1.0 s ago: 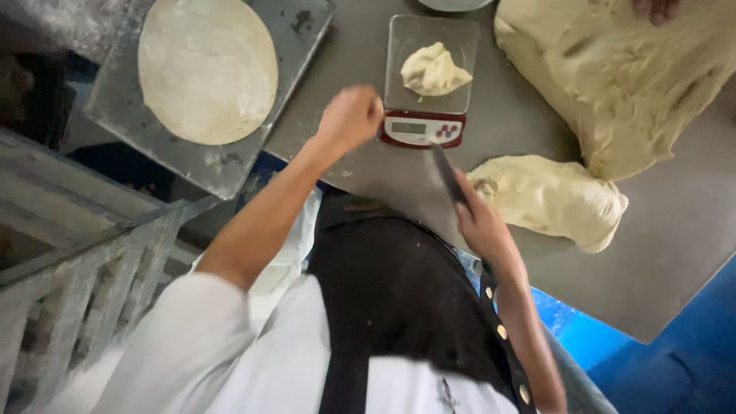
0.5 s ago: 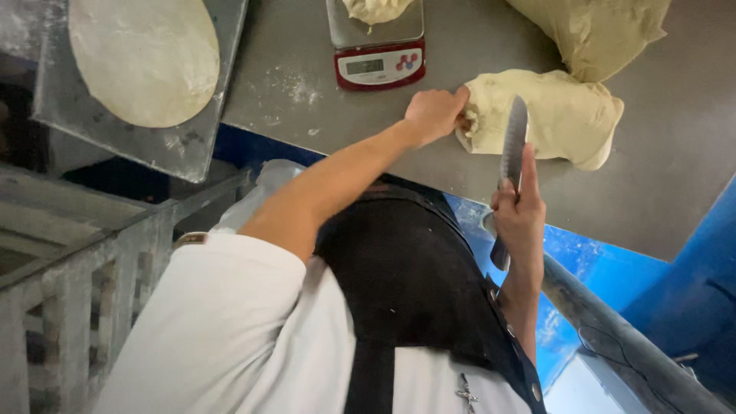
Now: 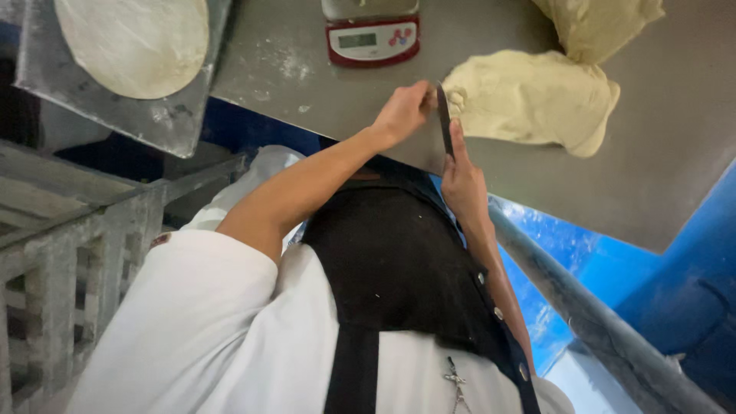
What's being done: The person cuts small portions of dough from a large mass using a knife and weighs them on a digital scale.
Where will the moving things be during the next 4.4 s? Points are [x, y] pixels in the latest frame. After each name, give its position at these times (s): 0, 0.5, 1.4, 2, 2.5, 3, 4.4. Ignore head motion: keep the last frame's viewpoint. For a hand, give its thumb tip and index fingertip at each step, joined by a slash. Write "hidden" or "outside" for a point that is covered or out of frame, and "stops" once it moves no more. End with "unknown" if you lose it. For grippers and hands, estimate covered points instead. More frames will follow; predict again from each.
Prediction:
kitchen knife: [446, 129] [376, 43] [495, 143] [469, 153] [447, 108] [383, 45] [525, 160]
left hand: [433, 100]/[432, 95] outside [431, 121]/[422, 101] [444, 115]/[440, 113] [385, 44]/[390, 41] outside unknown
right hand: [450, 160]/[460, 123] [396, 91]/[391, 42] [487, 164]/[509, 124] [470, 185]/[482, 149] [449, 145]/[458, 104] [398, 91]/[398, 41] [504, 192]/[539, 164]

